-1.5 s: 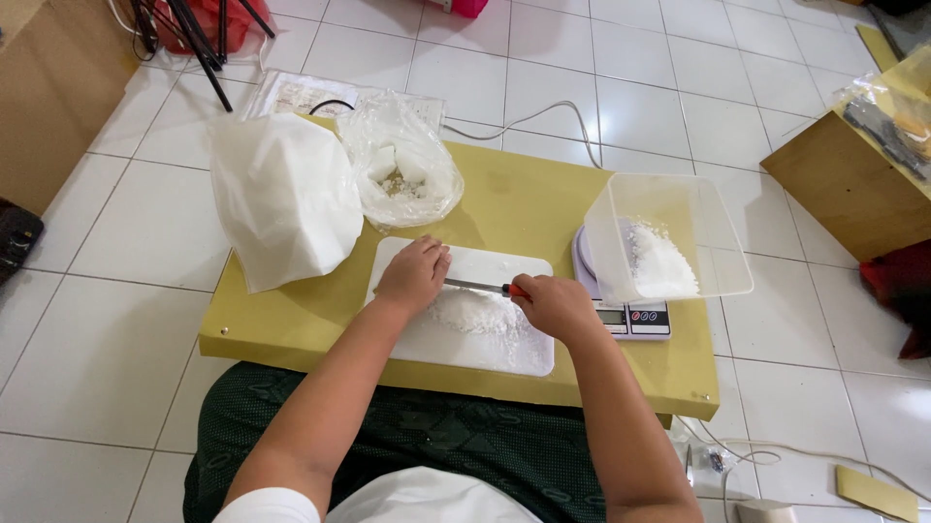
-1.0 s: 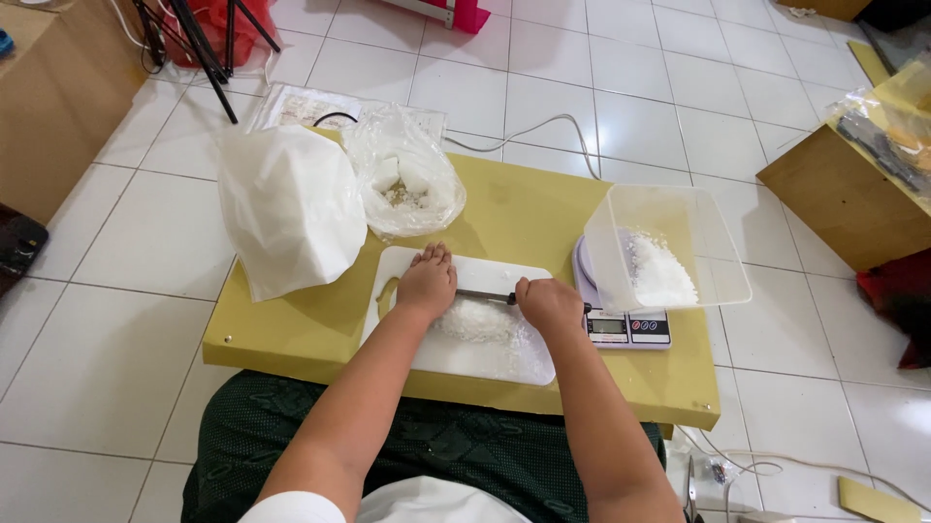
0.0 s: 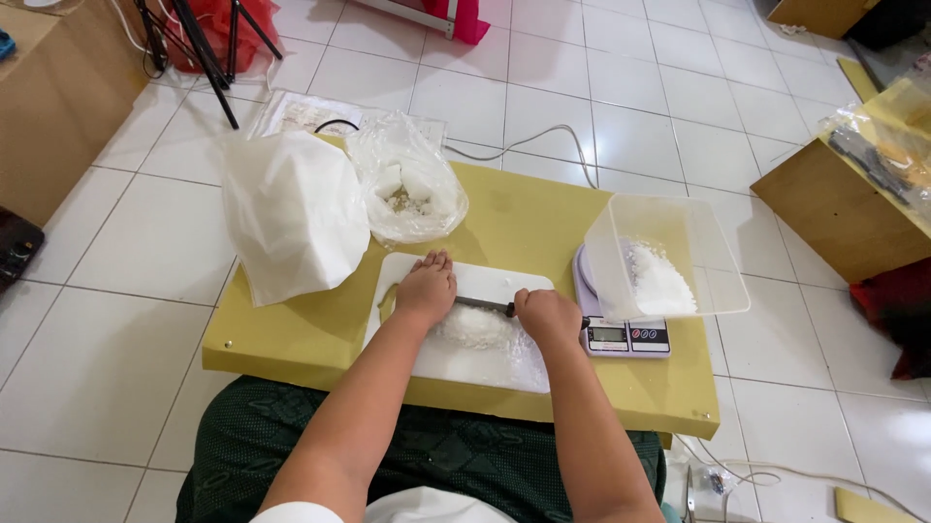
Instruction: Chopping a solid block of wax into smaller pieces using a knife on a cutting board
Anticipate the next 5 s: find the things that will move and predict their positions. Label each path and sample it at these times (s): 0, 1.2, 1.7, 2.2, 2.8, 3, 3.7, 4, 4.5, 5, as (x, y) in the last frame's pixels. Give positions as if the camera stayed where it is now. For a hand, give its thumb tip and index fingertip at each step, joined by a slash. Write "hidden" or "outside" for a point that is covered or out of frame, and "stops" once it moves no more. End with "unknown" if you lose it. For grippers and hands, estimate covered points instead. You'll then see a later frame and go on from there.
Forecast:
knife with red and black handle: (506, 308) (505, 312) (503, 313) (504, 320) (504, 328) (505, 324) (504, 331) (508, 346) (518, 351) (518, 347)
left hand: (451, 276)/(449, 261) (449, 278)/(448, 263) (449, 278)/(448, 263) (451, 280)/(449, 264) (450, 283)/(450, 267) (449, 283)/(449, 267) (449, 284)/(447, 268) (443, 307)/(436, 282) (455, 314)/(443, 283) (455, 316)/(445, 285)
right hand: (522, 294)/(530, 310) (520, 298)/(529, 314) (521, 297)/(530, 318) (523, 305)/(530, 329) (521, 313)/(529, 338) (525, 310)/(529, 335) (520, 317)/(528, 345) (523, 328)/(533, 354) (539, 333)/(546, 353) (539, 330)/(549, 350)

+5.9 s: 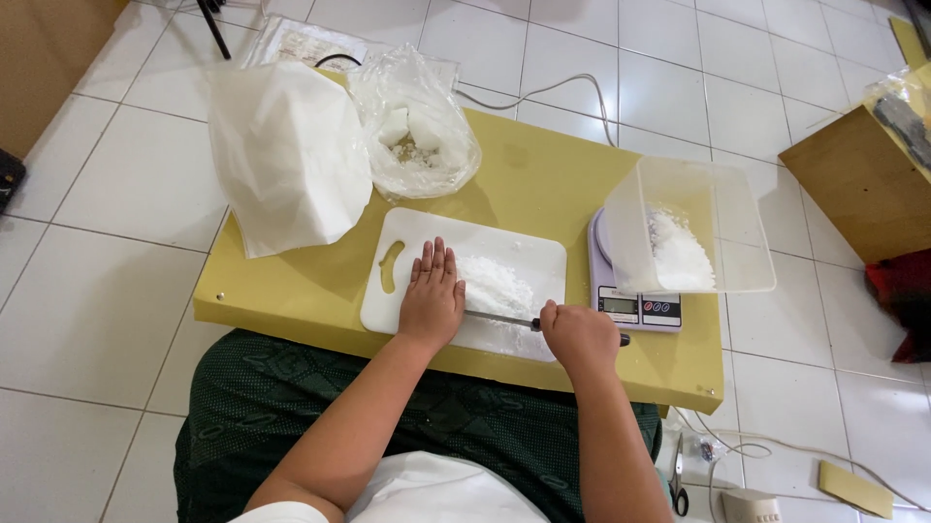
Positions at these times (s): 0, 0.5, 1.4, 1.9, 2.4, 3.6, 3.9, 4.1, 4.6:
knife with red and black handle: (529, 324) (533, 314) (534, 304) (532, 302) (527, 297) (481, 325) (480, 324) (500, 316) (538, 304)
left hand: (461, 284)/(451, 252) (467, 282)/(455, 249) (468, 278)/(457, 245) (465, 276)/(454, 244) (455, 258)/(442, 222) (440, 249)/(432, 220) (428, 240)/(419, 210) (432, 251)/(421, 224) (483, 263)/(482, 245)
right hand: (551, 308)/(561, 332) (559, 296)/(567, 319) (557, 285)/(567, 307) (553, 281)/(560, 298) (549, 279)/(555, 301) (488, 343)/(504, 341) (486, 340)/(500, 347) (505, 333)/(516, 333) (545, 325)/(550, 313)

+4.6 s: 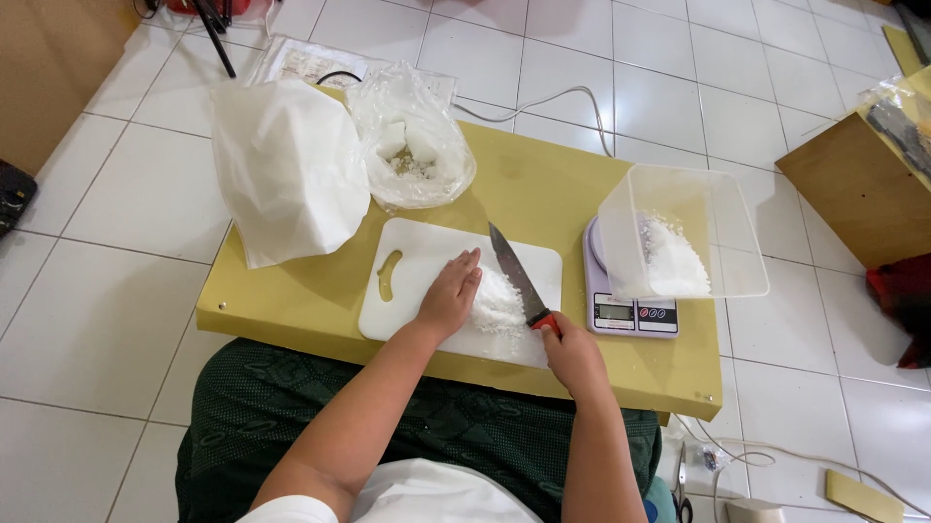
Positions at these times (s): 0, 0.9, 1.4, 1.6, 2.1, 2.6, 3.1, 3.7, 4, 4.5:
knife with red and black handle: (534, 309) (510, 273) (509, 268) (509, 264) (510, 268) (510, 272) (501, 282) stops
left hand: (480, 269)/(479, 252) (456, 234)/(454, 223) (449, 239)/(439, 221) (444, 240)/(438, 222) (443, 243)/(438, 225) (446, 244)/(437, 221) (436, 260)/(427, 235) (435, 256)/(425, 232) (428, 262)/(420, 236) (426, 264)/(418, 238)
right hand: (541, 330)/(546, 318) (521, 277)/(535, 284) (524, 251)/(534, 270) (528, 245)/(537, 266) (527, 251)/(538, 272) (526, 256)/(537, 272) (518, 268)/(529, 282) stops

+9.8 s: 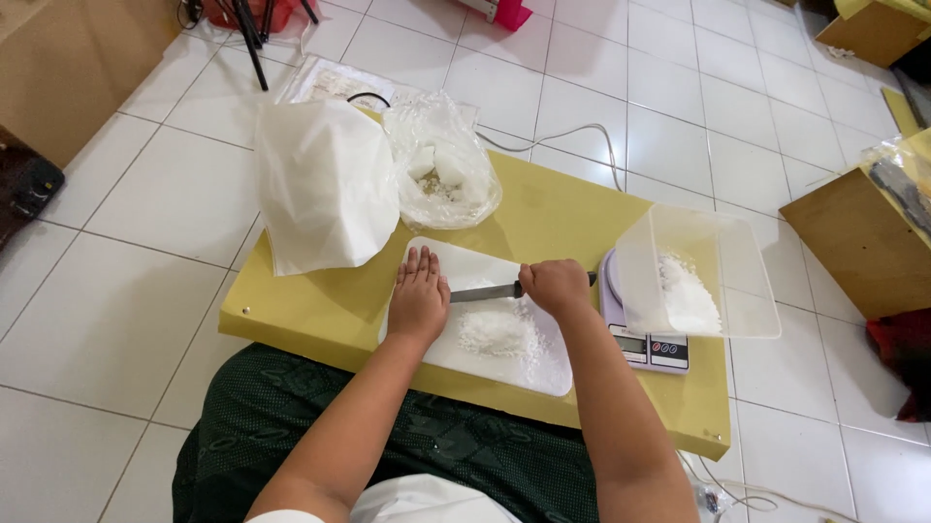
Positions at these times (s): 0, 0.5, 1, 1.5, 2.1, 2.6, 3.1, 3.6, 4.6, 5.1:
knife with red and black handle: (512, 289) (523, 300) (512, 354) (506, 359) (511, 352) (514, 345) (516, 333) (517, 329) (513, 336) (511, 336)
left hand: (443, 279)/(435, 255) (453, 282)/(448, 256) (451, 307)/(451, 278) (458, 308)/(457, 279) (456, 309)/(453, 280) (455, 307)/(453, 282) (456, 304)/(453, 278) stops
right hand: (521, 272)/(538, 289) (541, 282)/(553, 299) (511, 363)/(541, 376) (506, 373)/(529, 380) (511, 362)/(534, 366) (516, 355)/(542, 362) (520, 341)/(542, 345) (519, 337)/(543, 341) (510, 349)/(533, 356) (507, 349)/(533, 358)

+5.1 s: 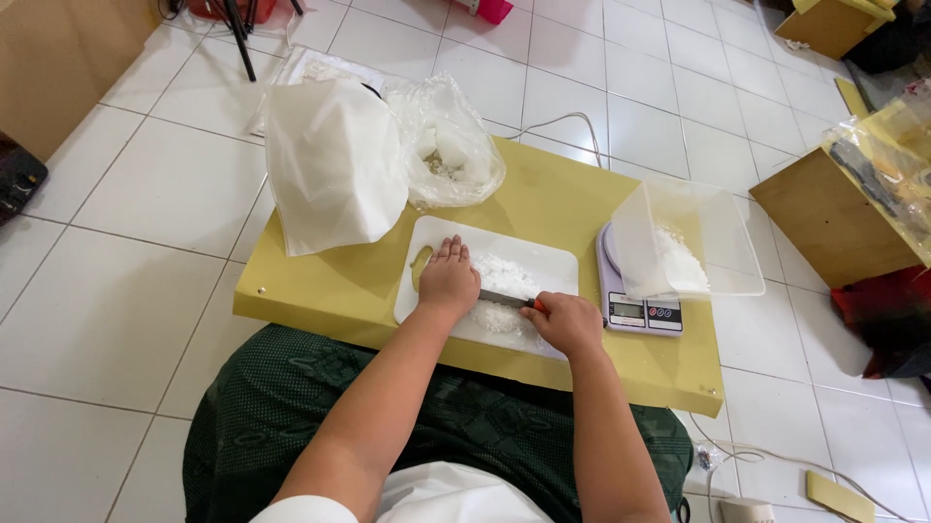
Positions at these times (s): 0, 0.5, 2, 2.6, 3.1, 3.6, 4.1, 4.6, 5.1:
knife with red and black handle: (524, 302) (521, 302) (524, 294) (523, 295) (524, 303) (527, 303) (531, 310) (536, 301) (544, 289)
left hand: (469, 269)/(463, 249) (468, 268)/(461, 247) (471, 267)/(464, 246) (471, 264)/(462, 242) (469, 271)/(462, 247) (471, 275)/(466, 251) (476, 278)/(472, 255) (484, 269)/(484, 244) (481, 258)/(479, 241)
right hand: (522, 313)/(546, 321) (519, 310)/(543, 319) (542, 314)/(556, 293) (608, 387)/(611, 402) (635, 387)/(629, 386) outside (625, 336)/(623, 330) (546, 328)/(559, 305) (562, 268)/(578, 299)

